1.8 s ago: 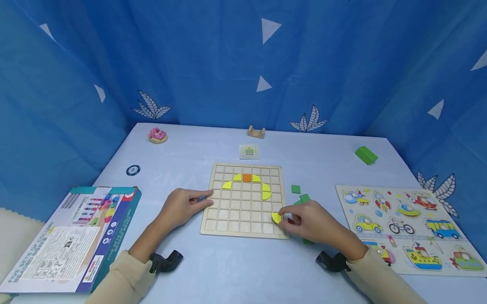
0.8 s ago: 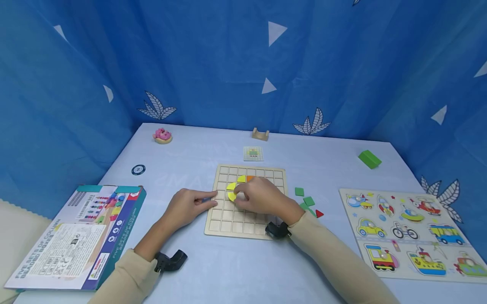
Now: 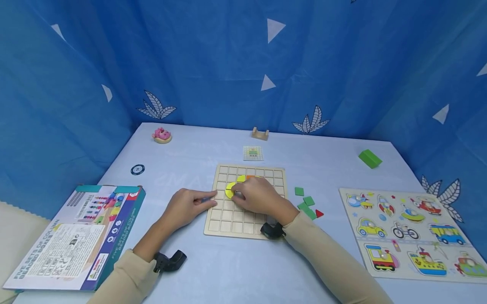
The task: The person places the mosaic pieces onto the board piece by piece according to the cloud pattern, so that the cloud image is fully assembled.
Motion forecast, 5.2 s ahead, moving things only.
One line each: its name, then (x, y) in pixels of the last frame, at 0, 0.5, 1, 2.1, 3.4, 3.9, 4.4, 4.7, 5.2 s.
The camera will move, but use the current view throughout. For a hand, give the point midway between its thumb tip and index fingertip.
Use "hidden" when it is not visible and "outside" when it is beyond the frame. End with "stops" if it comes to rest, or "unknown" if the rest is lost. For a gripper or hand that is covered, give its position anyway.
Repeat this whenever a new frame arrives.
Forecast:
green square tile: (309, 201) (309, 201) (309, 201) (309, 199) (271, 193) (246, 187) (240, 187) stops
right hand: (230, 197) (239, 183) (299, 191) (312, 203) (272, 196) (246, 188) (240, 188) stops

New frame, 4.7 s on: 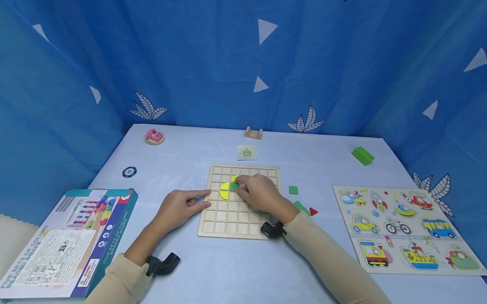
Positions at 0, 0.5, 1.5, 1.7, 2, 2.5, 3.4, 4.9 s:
green square tile: (293, 190) (293, 190) (293, 190) (293, 190) (293, 189) (292, 189) (263, 188) (244, 187)
right hand: (234, 187) (236, 186) (301, 195) (298, 193) (296, 192) (295, 192) (264, 190) (245, 189)

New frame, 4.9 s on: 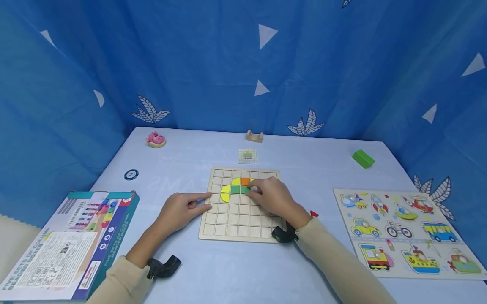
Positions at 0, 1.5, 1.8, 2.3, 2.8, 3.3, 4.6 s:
green square tile: (298, 209) (298, 209) (298, 209) (298, 209) (297, 207) (283, 204) (255, 190)
right hand: (246, 192) (302, 214) (301, 215) (301, 214) (301, 211) (287, 208) (255, 193)

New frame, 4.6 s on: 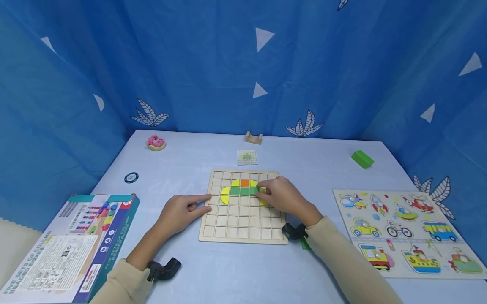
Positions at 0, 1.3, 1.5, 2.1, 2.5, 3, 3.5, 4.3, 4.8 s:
green square tile: (305, 216) (305, 216) (305, 216) (302, 214) (299, 213) (278, 209) (244, 203) (234, 200) (234, 200)
right hand: (255, 194) (304, 214) (306, 219) (302, 219) (298, 218) (278, 214) (243, 207) (232, 203) (240, 200)

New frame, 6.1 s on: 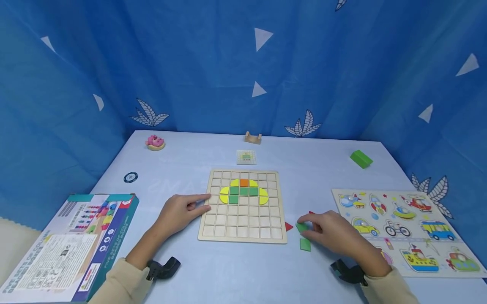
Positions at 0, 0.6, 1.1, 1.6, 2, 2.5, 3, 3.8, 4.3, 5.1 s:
green square tile: (302, 227) (295, 223) (269, 213) (248, 200) (244, 199) stops
right hand: (300, 233) (293, 227) (267, 217) (244, 205) (240, 203) (239, 202) (249, 196) (299, 240) (304, 252) (301, 249)

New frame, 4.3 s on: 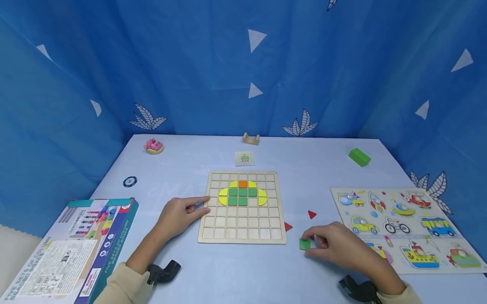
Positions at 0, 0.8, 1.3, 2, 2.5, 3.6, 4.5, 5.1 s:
green square tile: (304, 244) (303, 243) (283, 229) (256, 205) (252, 201) stops
right hand: (304, 251) (301, 249) (281, 235) (254, 210) (251, 205) (256, 205) (314, 212) (311, 217)

